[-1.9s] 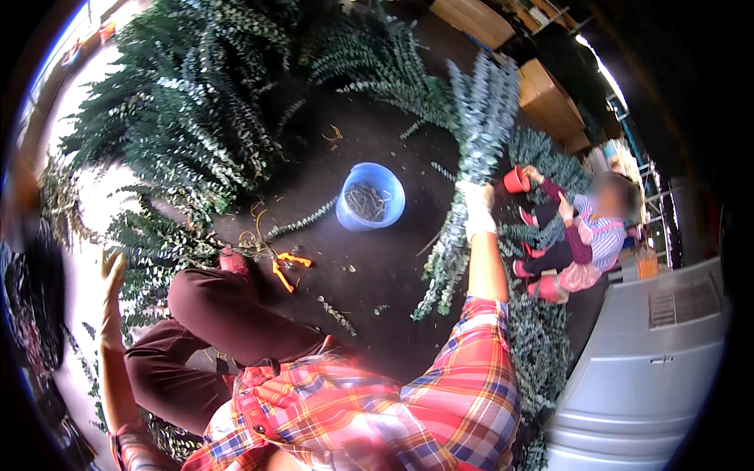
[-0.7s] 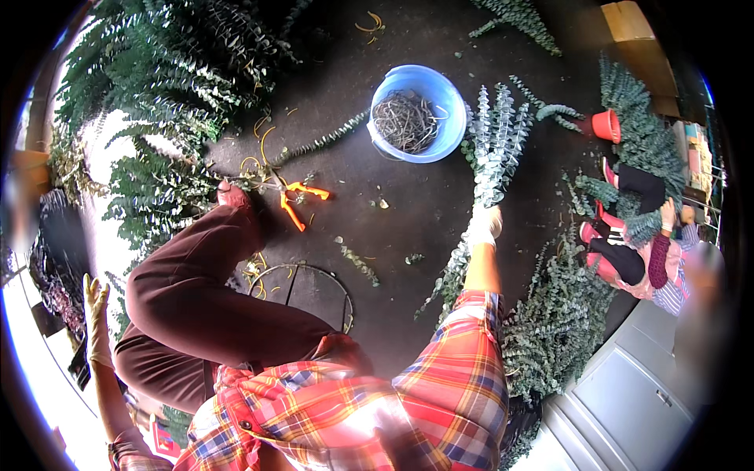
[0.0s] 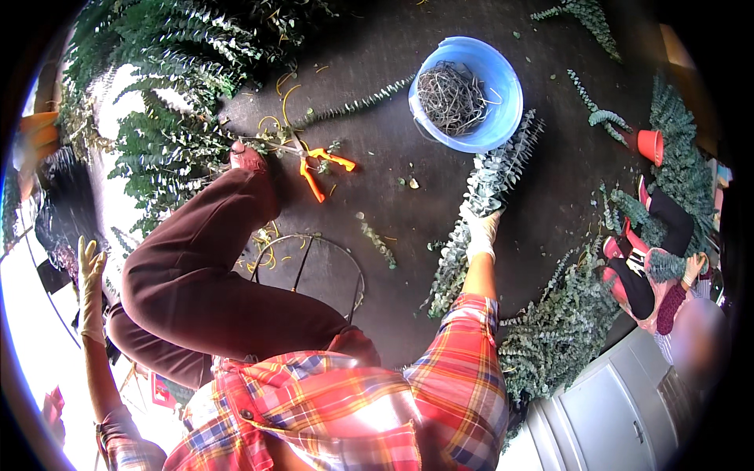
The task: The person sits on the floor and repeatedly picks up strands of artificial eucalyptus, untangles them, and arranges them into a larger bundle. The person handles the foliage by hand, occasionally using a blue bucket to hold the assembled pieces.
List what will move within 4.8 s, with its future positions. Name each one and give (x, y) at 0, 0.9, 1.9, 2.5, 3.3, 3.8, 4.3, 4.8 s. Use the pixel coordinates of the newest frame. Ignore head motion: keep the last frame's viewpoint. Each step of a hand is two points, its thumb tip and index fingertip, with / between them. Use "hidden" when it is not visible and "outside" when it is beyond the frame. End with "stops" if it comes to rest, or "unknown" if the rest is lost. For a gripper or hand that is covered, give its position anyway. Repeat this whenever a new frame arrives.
small bunch of yellow-green eucalyptus stems: hidden hidden (154, 146) (154, 146) (154, 146) (159, 107) (166, 117) (163, 182)
left hand: (98, 255)/(82, 238) (121, 270)/(112, 265) (159, 185)/(147, 191) (159, 195)/(156, 195) (153, 179)/(140, 191) (167, 191)/(154, 197) (160, 196)/(153, 202) (125, 199)/(127, 189)
right hand: (464, 211)/(497, 204) (479, 235)/(488, 241) (189, 119)/(186, 101) (157, 160)/(155, 143) (165, 177)/(175, 180) (155, 118)/(157, 111) (185, 132)/(184, 130) (176, 180)/(182, 193)

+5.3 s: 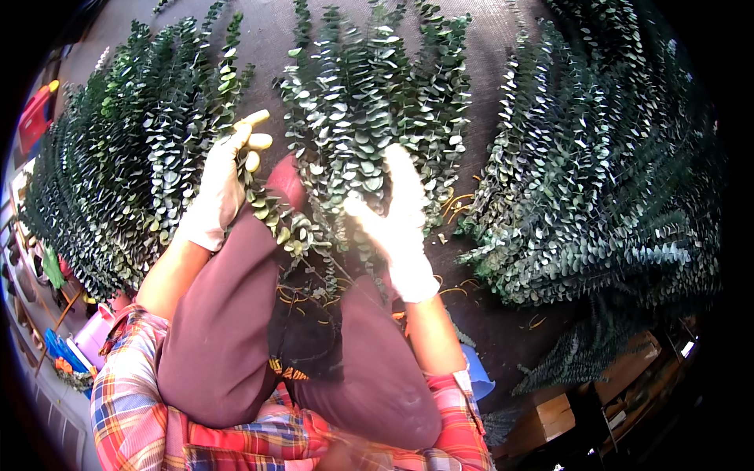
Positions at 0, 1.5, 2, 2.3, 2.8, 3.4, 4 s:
small bunch of yellow-green eucalyptus stems: (243, 153) (356, 156) (342, 153) (344, 158) (352, 153) (339, 142) (362, 156)
left hand: (253, 124)/(268, 116) (364, 130)/(380, 128) (353, 138)/(375, 136) (354, 144)/(365, 135) (369, 140)/(387, 135) (348, 167)/(369, 150) (363, 184)/(379, 162)
right hand: (339, 209)/(379, 155) (396, 144)/(403, 127) (399, 139)/(419, 136) (443, 157)/(445, 140) (460, 186)/(451, 179) (390, 198)/(387, 182) (357, 217)/(358, 216)

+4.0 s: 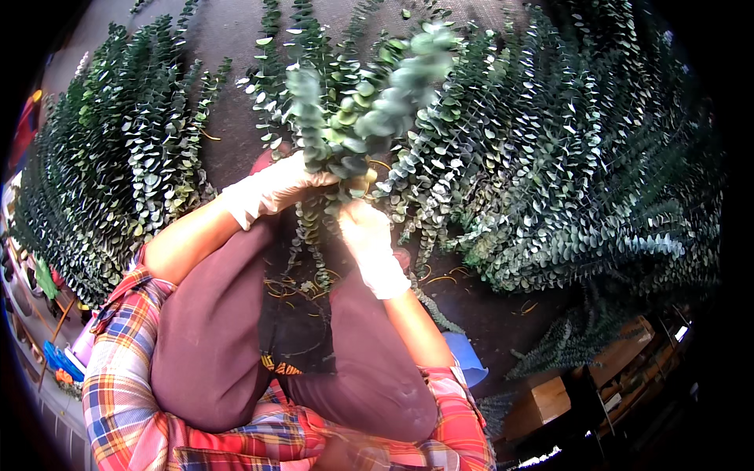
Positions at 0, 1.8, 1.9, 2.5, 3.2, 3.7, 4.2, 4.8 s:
small bunch of yellow-green eucalyptus stems: (342, 147) (344, 154) (345, 156) (345, 185) outside outside outside (430, 464)
left hand: (341, 177)/(358, 153) (339, 191)/(363, 158) (343, 185)/(363, 158) (372, 171)/(378, 160) outside/(544, 458) outside outside outside
right hand: (339, 210)/(340, 208) (364, 127)/(360, 122) (368, 131)/(366, 123) (342, 251)/(344, 220) outside outside outside (393, 449)/(397, 444)

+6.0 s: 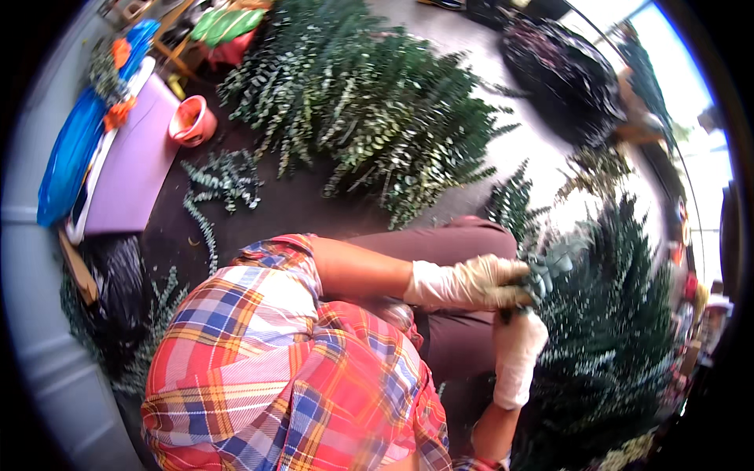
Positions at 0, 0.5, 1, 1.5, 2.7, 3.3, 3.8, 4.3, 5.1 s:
short blue-green eucalyptus tips: (544, 273) (211, 170) (343, 197) hidden hidden hidden hidden hidden hidden
long green eucalyptus stem: hidden hidden hidden hidden hidden (517, 260) (533, 269) (565, 301) hidden
left hand: (522, 304)/(531, 292) (220, 161)/(227, 166) (481, 152)/(481, 143) (515, 265)/(507, 258) (512, 233)/(504, 220) (499, 272)/(508, 270) (512, 265)/(511, 260) (516, 255)/(511, 254) (536, 253)/(530, 257)
right hand: (494, 308)/(505, 311) (534, 293)/(543, 280) (503, 334)/(503, 332) (505, 272)/(504, 278) (513, 266)/(515, 261) (505, 279)/(515, 277) (518, 284)/(527, 281) (551, 293)/(558, 295) (517, 293)/(530, 293)

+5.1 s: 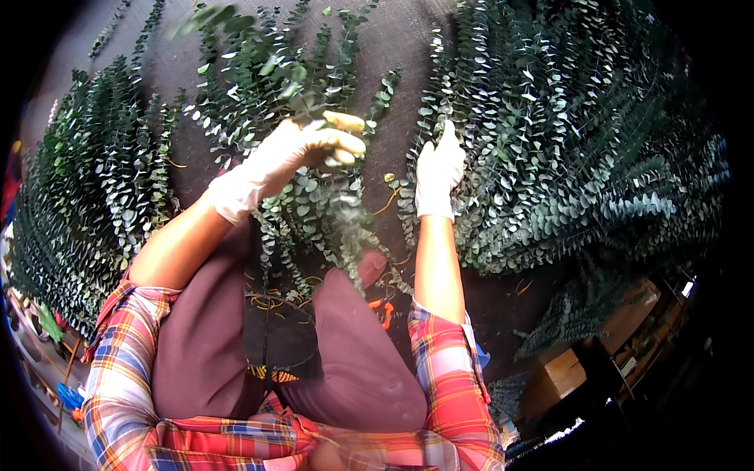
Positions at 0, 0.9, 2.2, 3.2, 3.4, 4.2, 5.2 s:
small bunch of green eucalyptus stems: (312, 124) (326, 133) (311, 138) (306, 124) (298, 117) (315, 120) (179, 132)
left hand: (346, 133)/(358, 127) (356, 163)/(366, 160) (339, 163)/(315, 171) (316, 141)/(325, 135) (314, 127)/(329, 134) (319, 132)/(330, 134) (209, 134)/(218, 119)
right hand: (430, 143)/(452, 124) (431, 138)/(459, 131) (399, 193)/(392, 176) (334, 138)/(335, 128) (371, 124)/(376, 118) (332, 155)/(327, 153) (394, 128)/(420, 106)

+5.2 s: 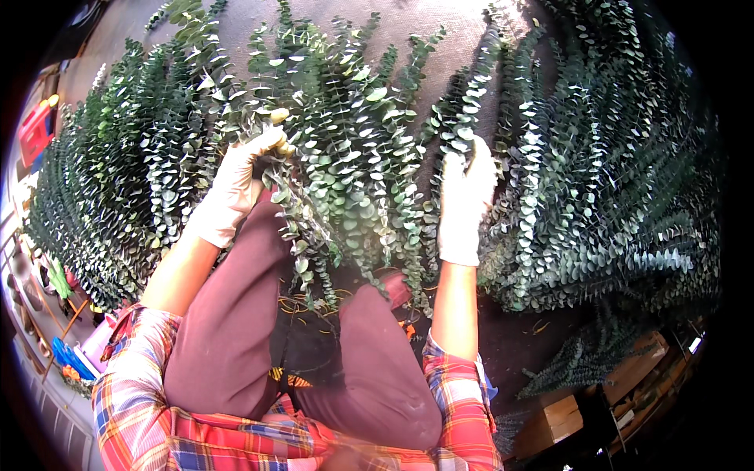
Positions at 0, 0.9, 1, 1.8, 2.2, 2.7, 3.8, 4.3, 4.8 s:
small bunch of green eucalyptus stems: (242, 124) (292, 138) (293, 137) (266, 127) (259, 127) (308, 139) (73, 223) hidden hidden
curved round-leaf eucalyptus stem: hidden (456, 163) (456, 160) (466, 136) (410, 126) (411, 134) (523, 431) (399, 359) hidden
left hand: (273, 131)/(282, 119) (315, 160)/(326, 138) (314, 160)/(326, 139) (290, 141)/(301, 125) (285, 137)/(296, 121) (322, 157)/(335, 147) (137, 267)/(115, 214) (35, 334)/(22, 305) unknown
right hand: (449, 158)/(476, 141) (441, 230)/(427, 213) (440, 230)/(427, 215) (464, 179)/(468, 162) (402, 174)/(420, 145) (392, 172)/(394, 165) (473, 399)/(479, 394) (369, 374)/(379, 351) (377, 310)/(402, 287)

